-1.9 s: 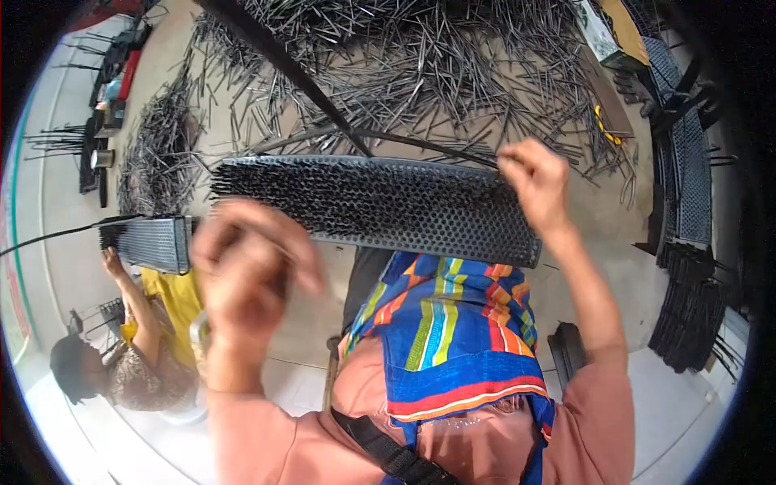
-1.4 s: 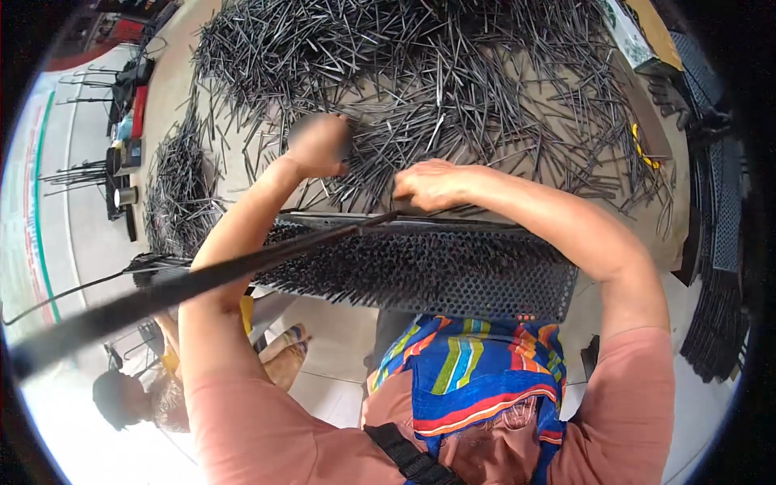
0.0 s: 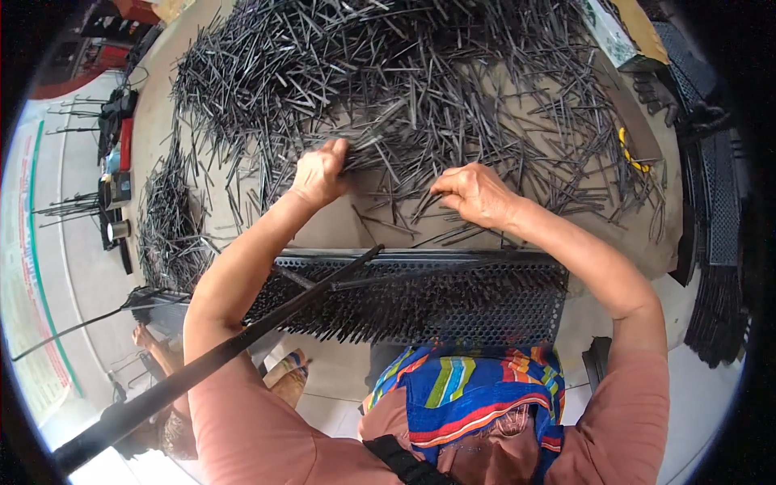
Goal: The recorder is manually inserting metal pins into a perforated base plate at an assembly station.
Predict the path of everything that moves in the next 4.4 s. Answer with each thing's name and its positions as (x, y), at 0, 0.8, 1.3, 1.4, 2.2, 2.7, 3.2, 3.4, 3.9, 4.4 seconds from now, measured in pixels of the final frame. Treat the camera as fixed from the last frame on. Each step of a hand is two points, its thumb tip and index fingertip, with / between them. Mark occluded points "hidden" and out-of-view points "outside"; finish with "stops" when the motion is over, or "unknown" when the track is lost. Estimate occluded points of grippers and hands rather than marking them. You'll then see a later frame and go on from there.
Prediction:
perforated metal plate rack with hook: (406, 297) (406, 297) (406, 297) (406, 297) (392, 289) (403, 287) stops
bundle of dark metal pins: (356, 153) (319, 67) (348, 92) (366, 92) (202, 271) (460, 382) (486, 373) (496, 373) (493, 363) (489, 350)
thin dark metal pin: hidden hidden hidden hidden hidden hidden hidden hidden (571, 308) (520, 354)
left hand: (340, 177)/(343, 144) (380, 65)/(359, 53) (360, 71)/(358, 71) (389, 95)/(391, 88) (206, 249)/(209, 245) (479, 389)/(483, 369) (501, 389)/(503, 376) (506, 391)/(510, 378) (504, 377)/(505, 374) (507, 358)/(510, 349)
right hand: (446, 199)/(436, 191) (369, 62)/(347, 72) (405, 63)/(378, 80) (395, 69)/(379, 94) (503, 246)/(498, 223) (504, 342)/(478, 309) (538, 327)/(524, 312) (530, 328)/(526, 324) (592, 296)/(591, 293) (523, 337)/(522, 328)

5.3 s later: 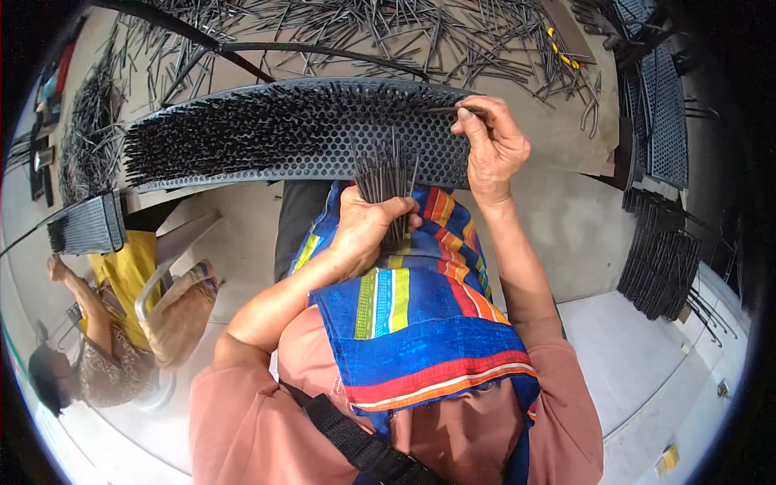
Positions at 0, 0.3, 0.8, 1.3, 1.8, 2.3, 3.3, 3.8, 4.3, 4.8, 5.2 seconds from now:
bundle of dark metal pins: (387, 190) (392, 189) (390, 187) (390, 191) (397, 190) (398, 189) (402, 192) (406, 191) (406, 187) (419, 196) (414, 198)
thin dark metal pin: hidden hidden hidden (447, 164) (466, 113) hidden hidden hidden hidden hidden hidden
thin dark metal pin: hidden hidden hidden hidden hidden hidden hidden hidden hidden (444, 177) (494, 121)
left hand: (409, 201)/(409, 197) (414, 204)/(414, 200) (416, 200)/(418, 193) (411, 203)/(412, 196) (419, 198)/(421, 195) (424, 197)/(425, 193) (426, 203)/(428, 200) (426, 202)/(430, 195) (426, 198)/(431, 191) (436, 211)/(442, 201) (431, 212)/(435, 205)
right hand: (464, 111)/(464, 103) (453, 109)/(455, 104) (438, 112)/(438, 106) (450, 153)/(448, 149) (480, 108)/(479, 102) (457, 109)/(457, 103) (502, 114)/(502, 108) (497, 114)/(497, 106) (465, 115)/(465, 103) (447, 163)/(447, 158) (513, 121)/(517, 113)

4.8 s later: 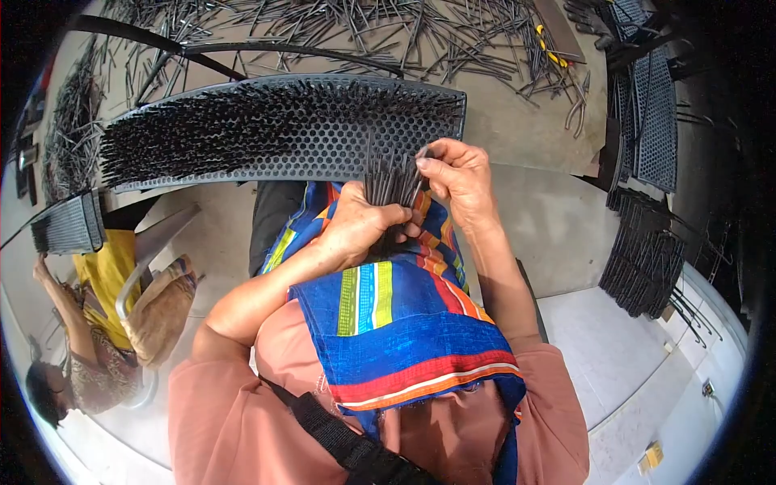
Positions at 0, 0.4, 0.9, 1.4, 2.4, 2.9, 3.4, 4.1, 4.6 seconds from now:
bundle of dark metal pins: (390, 196) (386, 198) (380, 192) (377, 189) (354, 191) (357, 185) (353, 186) (349, 186) (354, 190)
thin dark metal pin: (417, 177) (472, 120) (462, 116) hidden hidden hidden hidden hidden hidden
left hand: (409, 212)/(415, 202) (403, 212)/(408, 205) (400, 206)/(405, 197) (401, 203)/(405, 191) (379, 204)/(381, 199) (377, 192)/(383, 186) (373, 196)/(379, 190) (375, 192)/(377, 187) (380, 196)/(384, 190)
right hand: (421, 162)/(421, 157) (492, 120)/(497, 112) (478, 116)/(483, 110) (416, 164)/(417, 159) (429, 110)/(431, 106) (395, 109)/(396, 96) (411, 114)/(407, 94) (460, 113)/(463, 108) (427, 117)/(429, 110)

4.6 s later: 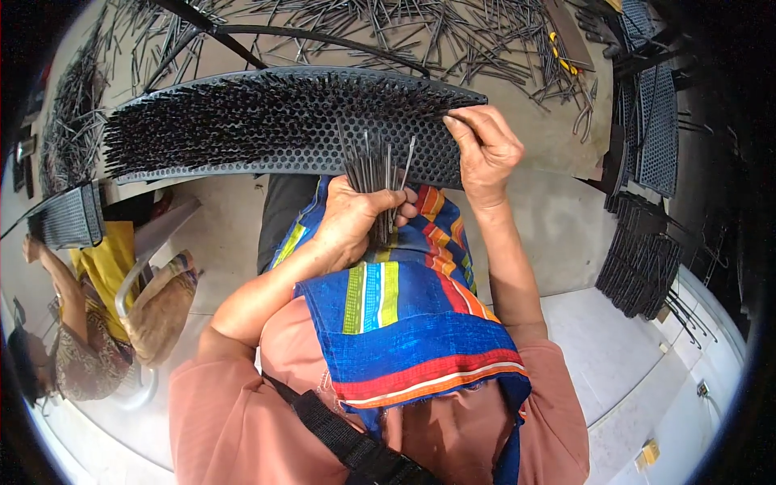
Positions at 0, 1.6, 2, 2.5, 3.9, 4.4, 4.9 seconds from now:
bundle of dark metal pins: (376, 187) (355, 201) (354, 203) (354, 201) (337, 204) stops
left hand: (401, 194)/(405, 188) (379, 200)/(383, 197) (376, 206)/(383, 203) (375, 205)/(381, 200) (356, 204)/(361, 198) stops
right hand: (451, 117)/(454, 111) (456, 122)/(460, 117) (426, 110)/(428, 106) (421, 109)/(419, 96) (339, 117)/(342, 108) (344, 122)/(340, 112) (381, 148)/(383, 146)

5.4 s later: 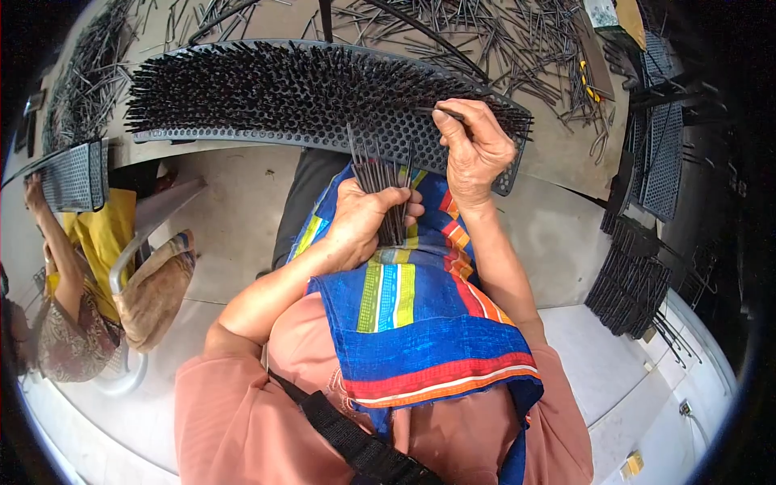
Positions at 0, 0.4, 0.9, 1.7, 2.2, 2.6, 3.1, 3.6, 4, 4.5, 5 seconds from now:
bundle of dark metal pins: (383, 190) (386, 194) (388, 197) (401, 209) (395, 184) (394, 182) (388, 181) (397, 187) (399, 190) (409, 189) (404, 188)
thin dark metal pin: hidden hidden hidden hidden hidden hidden (457, 154) (464, 118) hidden hidden hidden
thin dark metal pin: hidden hidden hidden hidden hidden hidden hidden hidden hidden (437, 174) (477, 127)
left hand: (406, 190)/(409, 188) (407, 191)/(409, 189) (405, 197)/(411, 195) (414, 225)/(421, 219) (415, 191)/(417, 190) (414, 188)/(417, 184) (411, 185)/(416, 180) (418, 194)/(424, 190) (416, 198)/(423, 192) (428, 195)/(433, 183) (422, 195)/(428, 192)
right hand: (438, 109)/(442, 103) (432, 107)/(437, 102) (430, 130)/(431, 127) (458, 117)/(465, 112) (439, 116)/(440, 106) (451, 121)/(455, 111) (462, 144)/(464, 142) (469, 116)/(476, 115) (460, 118)/(466, 110) (434, 165)/(436, 169) (491, 127)/(498, 123)

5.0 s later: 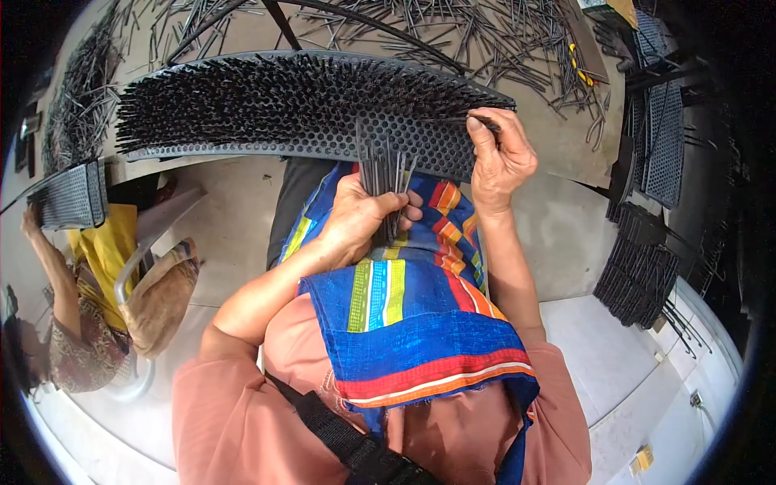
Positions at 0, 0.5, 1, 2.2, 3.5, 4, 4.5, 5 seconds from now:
bundle of dark metal pins: (386, 188) (382, 189) (379, 195) (353, 194) (361, 196) (363, 195) (377, 206) (370, 201)
left hand: (403, 195)/(410, 190) (402, 192)/(408, 193) (402, 194)/(407, 184) (374, 186)/(379, 179) (381, 189)/(388, 196) (384, 187)/(392, 192) (397, 206)/(403, 205) (388, 202)/(396, 198)
right hand: (468, 119)/(475, 114) (455, 121)/(459, 114) (400, 178)/(402, 173) (381, 114)/(379, 102) (404, 113)/(408, 107) (403, 115)/(405, 107) (392, 179)/(391, 176) (445, 136)/(445, 133)

